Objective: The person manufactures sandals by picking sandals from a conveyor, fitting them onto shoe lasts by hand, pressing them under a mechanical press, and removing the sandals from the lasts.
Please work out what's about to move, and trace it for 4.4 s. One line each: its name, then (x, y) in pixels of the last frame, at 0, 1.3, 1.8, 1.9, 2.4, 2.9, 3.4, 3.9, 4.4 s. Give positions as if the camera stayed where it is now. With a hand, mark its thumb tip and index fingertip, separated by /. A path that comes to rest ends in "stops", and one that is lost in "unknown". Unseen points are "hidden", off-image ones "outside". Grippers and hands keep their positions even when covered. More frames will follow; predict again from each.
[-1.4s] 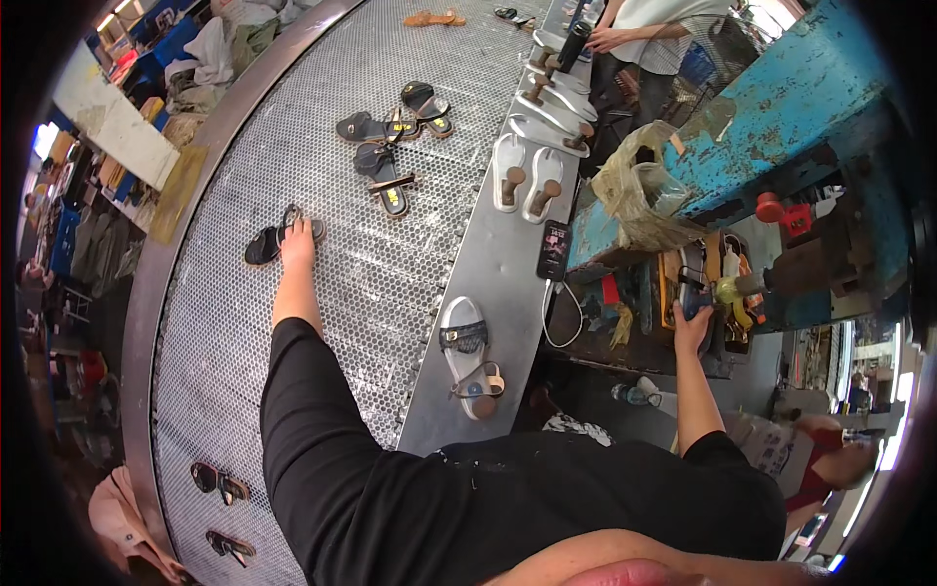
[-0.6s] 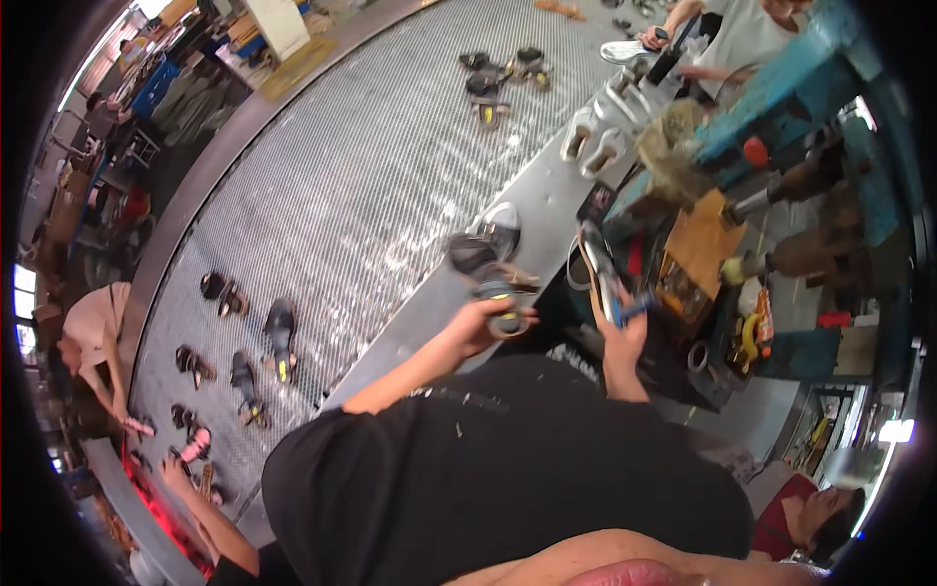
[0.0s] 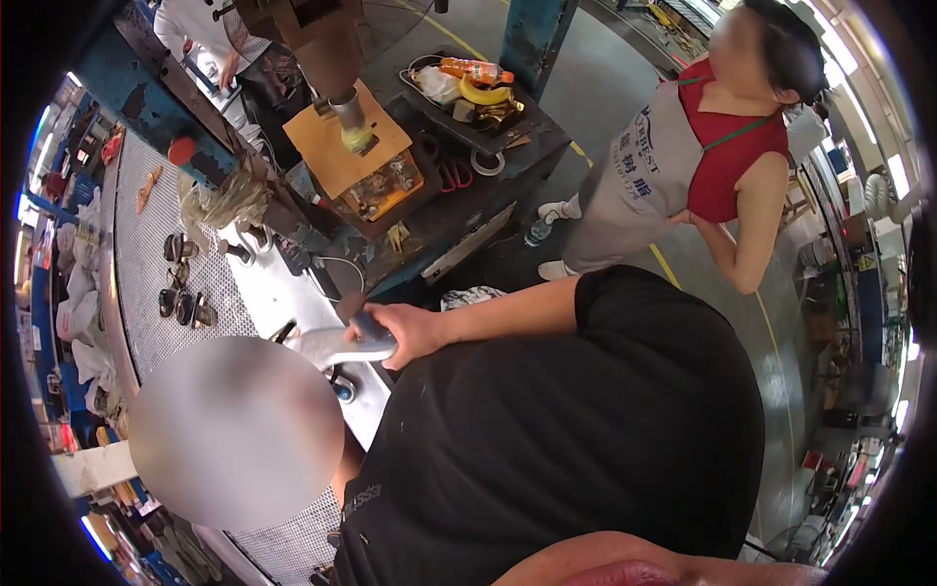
white shoe last with blue heel: (344, 346) (361, 153) (361, 152) (361, 155) stops
white shoe last with blue heel: (334, 381) (320, 371) (320, 373) (321, 373) (321, 373) (321, 371) (320, 372) (319, 373) (313, 366)
left hand: (281, 355)/(295, 333) (329, 379)/(310, 369) (333, 379)/(317, 371) (332, 378)/(318, 371) stops
right hand: (389, 366)/(355, 330) (366, 189)/(383, 156) (364, 193)/(377, 156) (366, 196)/(378, 159) (371, 201)/(383, 167) stops

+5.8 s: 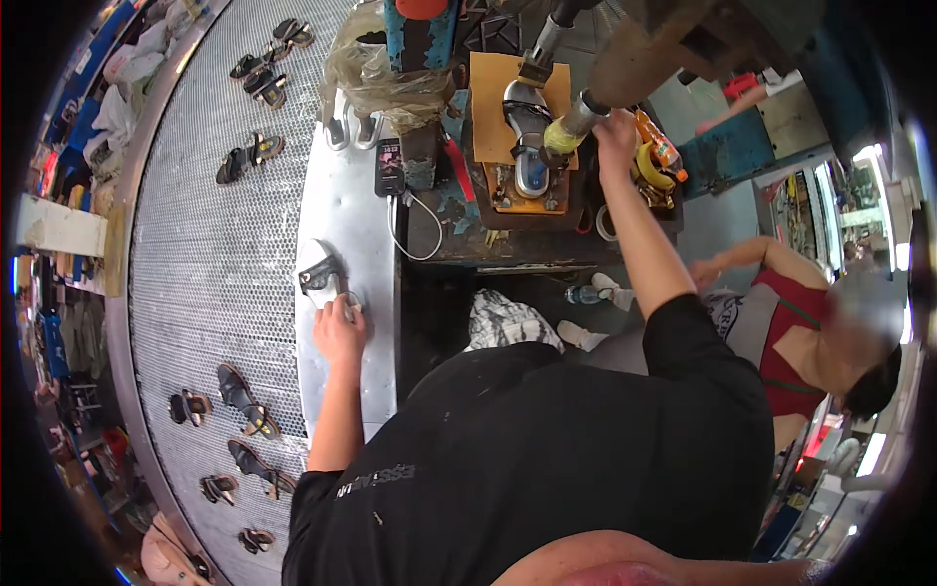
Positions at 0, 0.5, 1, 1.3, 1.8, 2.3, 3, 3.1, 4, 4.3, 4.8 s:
white shoe last with blue heel: (529, 139) (529, 139) (529, 139) (529, 139) (529, 139) (544, 134) (508, 206) (472, 227) (537, 179) (530, 139) (533, 136)
black strappy sandal: (527, 125) (527, 125) (527, 125) (527, 125) (527, 125) (539, 118) (504, 194) (469, 211) (207, 190) stops
black strappy sandal: (189, 407) (189, 407) (189, 407) (189, 407) (189, 407) (186, 364) (193, 323) (250, 344) (539, 172) (530, 129) (533, 125)
left hand: (352, 311)/(345, 299) (350, 310)/(344, 300) (351, 305)/(344, 295) (351, 303)/(345, 291) (295, 305)/(291, 302) (206, 354)/(211, 364) (222, 329)/(223, 314) (299, 333)/(293, 308) (450, 269)/(435, 235) (455, 315)/(452, 289) (492, 290)/(496, 257)
right hand: (599, 122)/(605, 109) (535, 36)/(542, 32) (652, 144)/(647, 139) (640, 143)/(659, 144) (615, 163)/(617, 156) (543, 178)/(581, 154) (505, 255)/(536, 236) (474, 266)/(502, 241) (517, 218)/(546, 204) (511, 176)/(543, 156) (516, 177)/(547, 163)

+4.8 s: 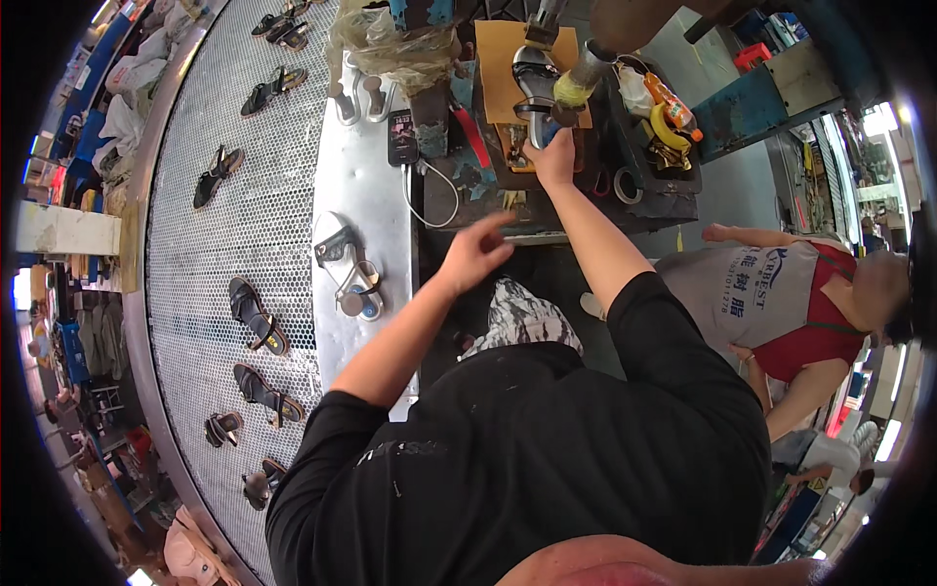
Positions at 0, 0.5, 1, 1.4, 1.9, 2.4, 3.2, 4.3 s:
white shoe last with blue heel: (537, 97) (543, 104) (543, 104) (536, 106) (562, 89) (537, 103) (537, 103) (507, 131)
white shoe last with blue heel: (347, 265) (347, 265) (347, 265) (347, 265) (347, 265) (347, 265) (357, 264) (573, 169)
black strappy sandal: (341, 255) (341, 255) (341, 255) (341, 255) (341, 255) (341, 255) (287, 190) (255, 122)
black strappy sandal: (536, 85) (540, 90) (540, 90) (536, 93) (557, 78) (533, 91) (533, 91) (510, 123)
black strappy sandal: (268, 393) (268, 393) (268, 393) (268, 393) (268, 393) (268, 393) (293, 259) (573, 154)
left hand: (508, 251)/(509, 218) (499, 208)/(510, 185) (493, 74)/(491, 79) (380, 309)/(387, 307) (315, 311)/(289, 324) (307, 365)/(291, 387) (317, 262)/(323, 245) (503, 194)/(500, 165)
right hand: (524, 140)/(554, 125) (559, 155)/(589, 141) (532, 265)/(543, 240) (510, 153)/(548, 124) (558, 124)/(587, 102) (425, 292)/(423, 275) (412, 307)/(405, 270) (564, 213)/(588, 187)

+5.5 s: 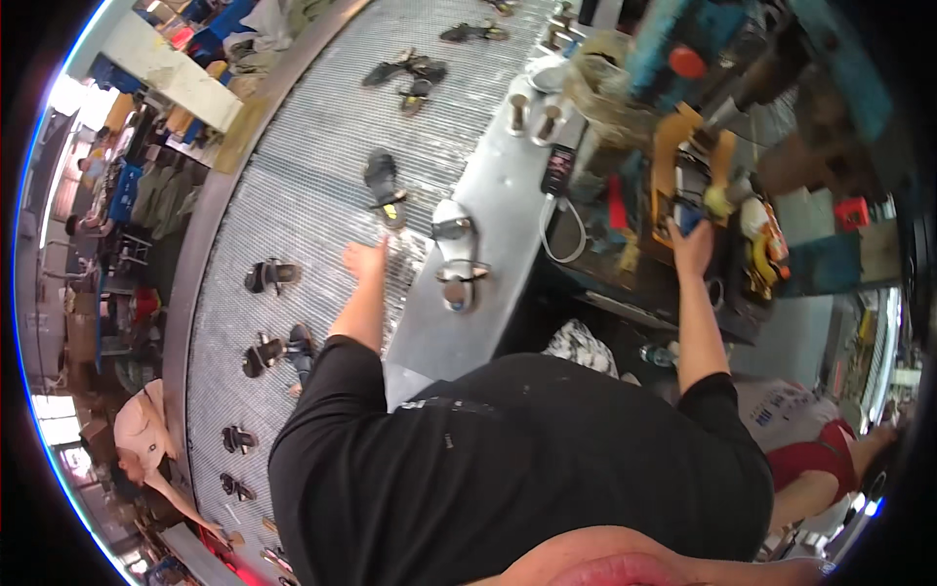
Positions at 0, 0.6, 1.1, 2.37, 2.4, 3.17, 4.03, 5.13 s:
white shoe last with blue heel: (688, 190) (637, 279) (517, 268) (695, 180) (693, 176) (643, 221) (606, 257) (683, 198)
black strappy sandal: (688, 179) (636, 265) (455, 56) stops
black strappy sandal: (384, 186) (363, 210) (409, 189) (693, 168) (692, 163) (643, 205) (468, 108) (468, 108)
black strappy sandal: (300, 355) (300, 355) (300, 355) (300, 355) (300, 355) (336, 297) (611, 249) (685, 184)
black strappy sandal: (271, 274) (271, 274) (271, 274) (271, 274) (271, 274) (271, 274) (271, 274) (288, 202)
left hand: (387, 240)/(346, 246) (375, 232)/(384, 226) (438, 202)/(453, 197) (493, 336)/(493, 318) (478, 333)/(477, 315) (337, 314)/(336, 309) (594, 305)/(594, 293) (306, 225)/(308, 210)
right hand: (670, 224)/(696, 225) (618, 325)/(649, 307) (540, 339)/(546, 288) (676, 202)/(705, 197) (674, 200)/(705, 198) (621, 256)/(651, 253) (593, 318)/(623, 294) (468, 321)/(478, 304)

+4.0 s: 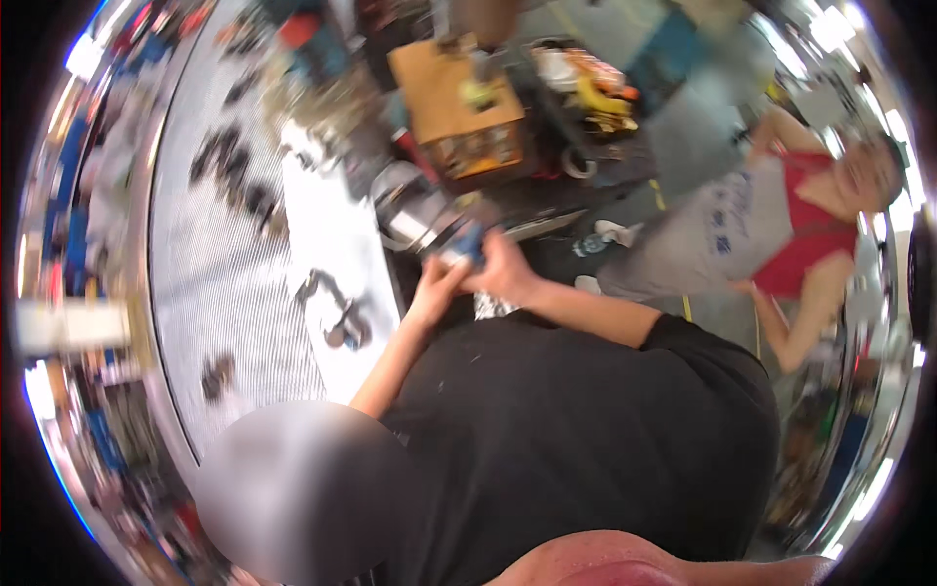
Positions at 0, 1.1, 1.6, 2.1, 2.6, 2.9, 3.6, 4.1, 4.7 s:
white shoe last with blue heel: (334, 311) (334, 311) (338, 288) (305, 293) (523, 212) (566, 201) (482, 92) (481, 94) (425, 197)
white shoe last with blue heel: (425, 220) (465, 113) (465, 113) (465, 113) (465, 113) (464, 106) (339, 316) (331, 320) (331, 320)
black strappy sandal: (325, 300) (325, 300) (335, 282) (236, 278) (213, 218) stops
black strappy sandal: (414, 214) (461, 100) (461, 100) (461, 100) (461, 100) (456, 93) (335, 308) stops
black strappy sandal: (218, 377) (201, 355) (218, 350) (255, 328) (522, 193) (554, 179) (459, 88) (451, 88) (394, 201)
black strappy sandal: (268, 444) (268, 444) (268, 444) (268, 444) (268, 444) (268, 444) (268, 444) (262, 404) (304, 319)
left hand: (453, 264)/(451, 252) (227, 362)/(220, 349) (226, 381)/(197, 380) (268, 305)/(274, 290) (490, 236)/(482, 220) (495, 148)/(466, 115) (387, 352)/(353, 339) (259, 375)/(247, 367) (334, 338)/(322, 323)
right hand: (453, 279)/(467, 238) (375, 351)/(373, 331) (378, 319)/(371, 287) (352, 327)/(335, 284) (520, 278)/(542, 241) (565, 250)/(585, 225) (475, 131)/(502, 108) (488, 129)/(520, 113) (433, 238)/(451, 204)

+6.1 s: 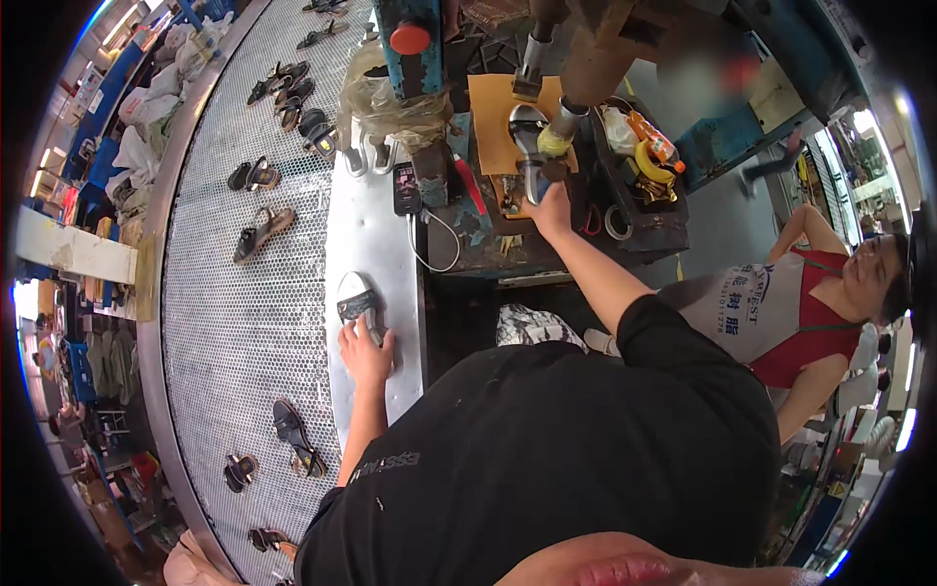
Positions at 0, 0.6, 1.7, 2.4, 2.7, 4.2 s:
white shoe last with blue heel: (530, 154) (538, 142) (531, 152) (398, 281) (422, 318) (538, 141)
white shoe last with blue heel: (360, 311) (385, 352) (385, 352) (385, 352) hidden (369, 307)
black strappy sandal: (357, 306) (372, 325) (372, 325) (372, 325) hidden (367, 293)
black strappy sandal: (529, 142) (535, 127) (528, 137) (325, 227) (295, 251) (295, 251)
black strappy sandal: (299, 437) (299, 437) hidden (326, 301) (379, 287) (533, 126)
left hand: (387, 334)/(359, 316) (300, 360)/(280, 356) (266, 339)/(260, 349) (325, 303)/(337, 288) (389, 303)/(399, 283) (296, 407)/(285, 406)
right hand: (525, 199)/(549, 181) (562, 292)/(585, 265) (516, 198)/(550, 170) (421, 332)/(414, 284) (458, 350)/(447, 305) (385, 358)/(375, 324)

